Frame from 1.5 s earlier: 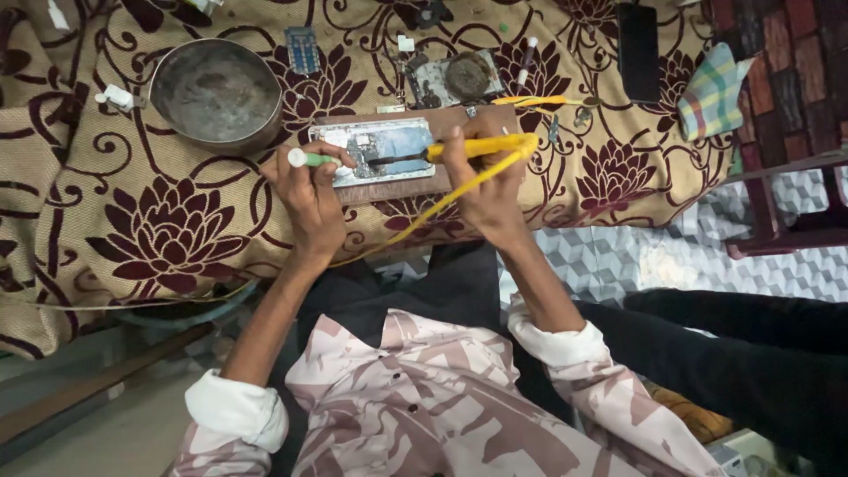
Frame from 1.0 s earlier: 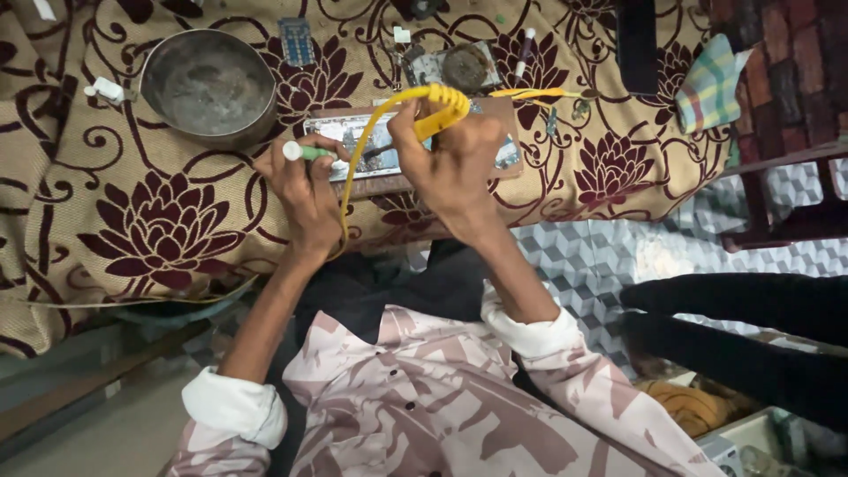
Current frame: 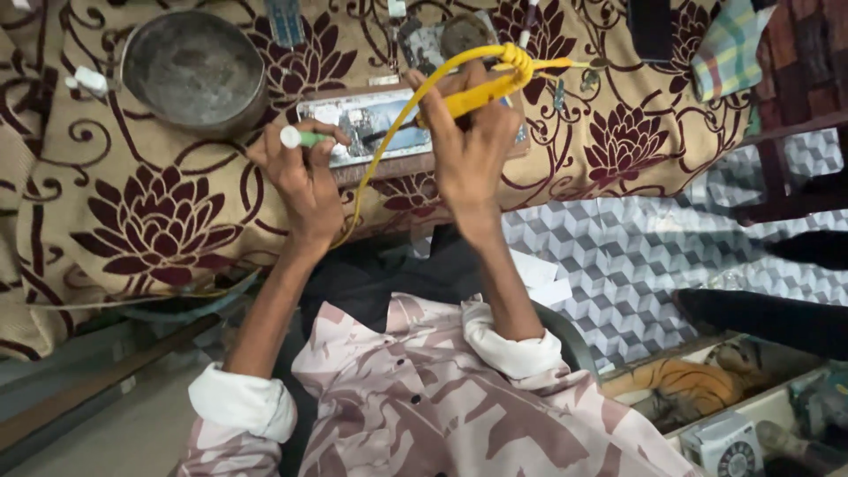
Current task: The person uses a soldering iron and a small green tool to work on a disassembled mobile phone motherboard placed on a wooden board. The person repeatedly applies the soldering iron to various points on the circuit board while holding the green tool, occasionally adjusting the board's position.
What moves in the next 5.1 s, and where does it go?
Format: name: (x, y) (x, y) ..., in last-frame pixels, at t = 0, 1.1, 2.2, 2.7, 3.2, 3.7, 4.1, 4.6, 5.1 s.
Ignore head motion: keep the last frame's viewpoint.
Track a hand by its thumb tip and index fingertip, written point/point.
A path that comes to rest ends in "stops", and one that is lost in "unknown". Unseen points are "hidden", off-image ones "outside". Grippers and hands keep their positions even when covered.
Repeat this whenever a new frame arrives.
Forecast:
yellow soldering iron: (448, 107) (460, 117) (476, 137) (543, 108) (547, 72) (546, 71) (545, 67) (545, 61) (544, 60)
small green screwdriver with white cap: (307, 139) (308, 132) (302, 131) (286, 127) (303, 123) (300, 121) (304, 119) (296, 119) (294, 119)
left hand: (330, 141)/(330, 133) (328, 132)/(332, 129) (321, 132)/(328, 129) (306, 130)/(318, 132) (321, 123)/(337, 127) (316, 120)/(329, 118) (323, 118)/(335, 117) (315, 117)/(331, 114) (313, 118)/(330, 117)
right hand: (426, 94)/(411, 72) (443, 116)/(453, 112) (522, 132)/(495, 131) (567, 116)/(550, 111) (562, 63)/(552, 74) (556, 66)/(548, 77) (557, 60)/(547, 69) (573, 52)/(553, 58) (562, 51)/(545, 61)

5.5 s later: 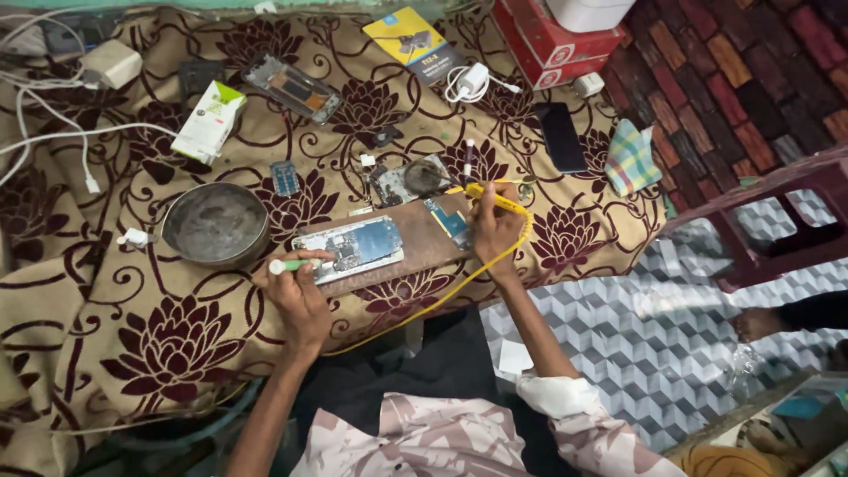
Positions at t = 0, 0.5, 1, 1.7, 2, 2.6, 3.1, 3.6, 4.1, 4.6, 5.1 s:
yellow soldering iron: (480, 192) (475, 193) (483, 200) (443, 266) (445, 267) (451, 262) (438, 260) (438, 256) stops
left hand: (306, 263)/(322, 257) (308, 265)/(324, 260) (305, 265)/(316, 263) (303, 267)/(314, 267) (303, 269)/(310, 266) (303, 271)/(316, 270) (297, 271)/(307, 265) stops
right hand: (490, 185)/(482, 193) (485, 186)/(477, 195) (500, 193)/(486, 193) (471, 250)/(452, 257) (477, 257)/(460, 259) (488, 252)/(465, 257) (470, 253)/(450, 251) (465, 245)/(446, 251) (468, 247)/(445, 250) (469, 246)/(446, 252) (463, 243)/(441, 249)

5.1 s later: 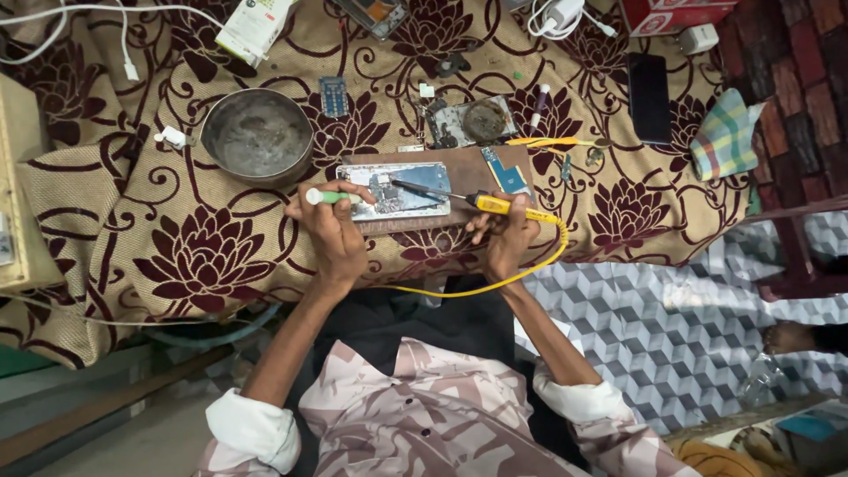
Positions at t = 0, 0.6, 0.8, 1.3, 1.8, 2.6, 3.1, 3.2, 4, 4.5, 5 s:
yellow soldering iron: (486, 203) (482, 187) (476, 173) (448, 137) (440, 141) (464, 173) (481, 198) stops
right hand: (523, 197)/(495, 199) (514, 175)/(497, 188) (505, 152)/(497, 176) (446, 113)/(456, 138) (429, 119)/(442, 129) (479, 159)/(485, 179) (505, 181)/(502, 198) (508, 181)/(502, 196) (520, 187)/(509, 190) (527, 185)/(502, 190) (521, 186)/(503, 196)

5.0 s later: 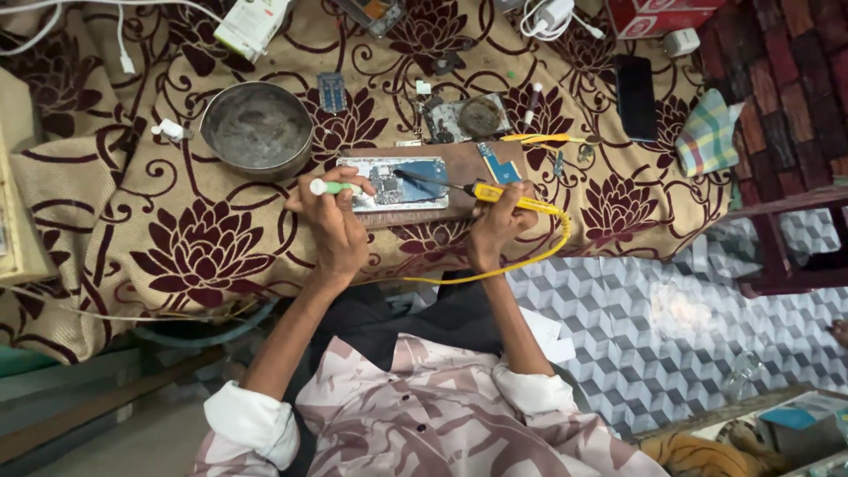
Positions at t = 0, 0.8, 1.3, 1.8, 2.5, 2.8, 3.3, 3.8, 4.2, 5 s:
yellow soldering iron: (484, 192) (492, 187) (488, 184) (485, 185) (454, 138) (457, 134) (469, 153) (545, 143) (553, 164) (546, 162)
small green screwdriver with white cap: (333, 187) (336, 185) (334, 185) (328, 184) (329, 183) (330, 184) (334, 179) (320, 168) (328, 176) (342, 186)
left hand: (342, 188)/(350, 180) (349, 189)/(354, 190) (349, 189)/(352, 196) (342, 186)/(349, 176) (342, 189)/(348, 170) (343, 185)/(345, 168) (344, 180)/(348, 159) (336, 176)/(339, 162) (340, 179)/(347, 170) (358, 190)/(367, 180)
right hand: (519, 183)/(502, 192) (532, 176)/(508, 182) (526, 175)/(502, 183) (521, 174)/(504, 185) (440, 115)/(457, 144) (448, 120)/(454, 135) (470, 136)/(471, 142) (563, 145)/(553, 159) (569, 160)/(557, 166) (549, 156)/(548, 169)

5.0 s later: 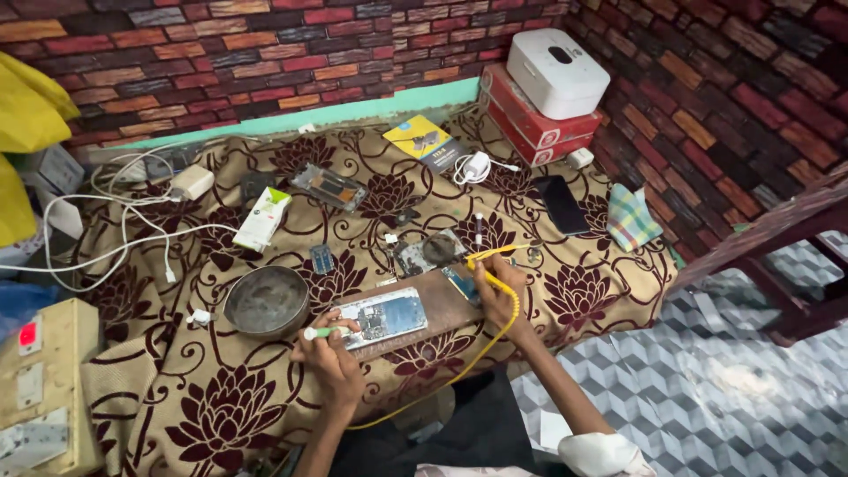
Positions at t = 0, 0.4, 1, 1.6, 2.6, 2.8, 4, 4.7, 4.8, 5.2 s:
yellow soldering iron: (477, 269) (474, 267) (470, 270) (464, 267) (474, 254) (463, 261) (472, 268) (452, 315) stops
small green screwdriver with white cap: (323, 331) (318, 332) (315, 331) (315, 336) (312, 336) (313, 337) (313, 341) (315, 341) (314, 345) (312, 347)
left hand: (334, 330)/(344, 322) (330, 330)/(339, 323) (328, 330)/(331, 319) (327, 335)/(334, 323) (327, 337)/(334, 329) (323, 335)/(331, 324) (324, 339)/(331, 334) (330, 342)/(337, 339) (324, 342)/(329, 336) (323, 346)/(327, 346)
right hand: (476, 264)/(482, 273) (474, 262)/(479, 271) (469, 264)/(478, 276) (463, 261)/(477, 277) (477, 241)/(482, 261) (466, 249)/(477, 269) (464, 278)/(475, 260) (465, 305)/(462, 308) (466, 305)/(463, 308) (460, 310)/(460, 315)

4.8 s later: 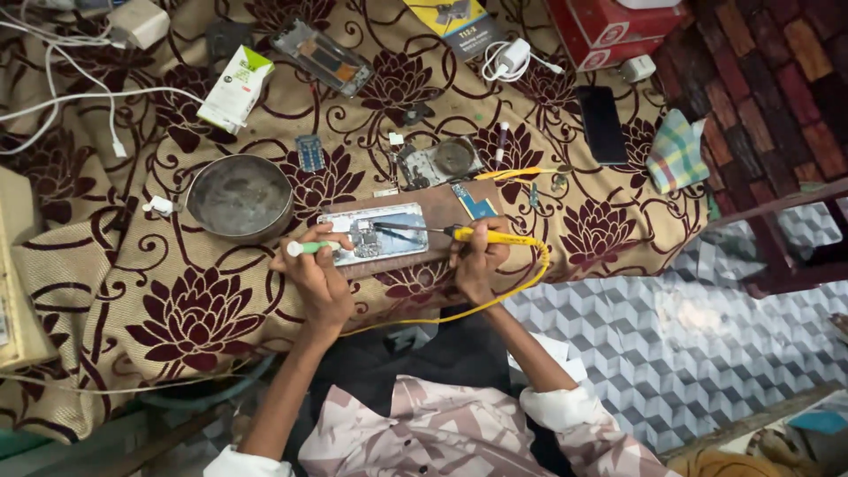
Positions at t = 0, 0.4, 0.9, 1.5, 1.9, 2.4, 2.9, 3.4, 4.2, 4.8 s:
yellow soldering iron: (464, 233) (460, 237) (449, 228) (411, 194) (415, 185) (380, 191) (375, 174) (369, 174) (376, 174) (413, 200)
small green screwdriver with white cap: (310, 246) (308, 249) (305, 247) (321, 238) (347, 246) stops
left hand: (323, 246)/(327, 238) (321, 250)/(325, 248) (319, 247)/(325, 235) (327, 241)/(333, 232) (300, 253)/(347, 226) (414, 180)/(410, 157) (401, 167)/(406, 167) (395, 175)/(400, 175) (404, 177)/(408, 173) (432, 194)/(436, 165)
right hand: (482, 225)/(477, 227) (475, 230)/(473, 234) (458, 217)/(464, 228) (391, 190)/(410, 200) (394, 179)/(414, 190) (373, 221)/(398, 211) (584, 122)/(628, 120) (581, 119)/(632, 102) (579, 108)/(659, 101) (399, 230)/(413, 192)

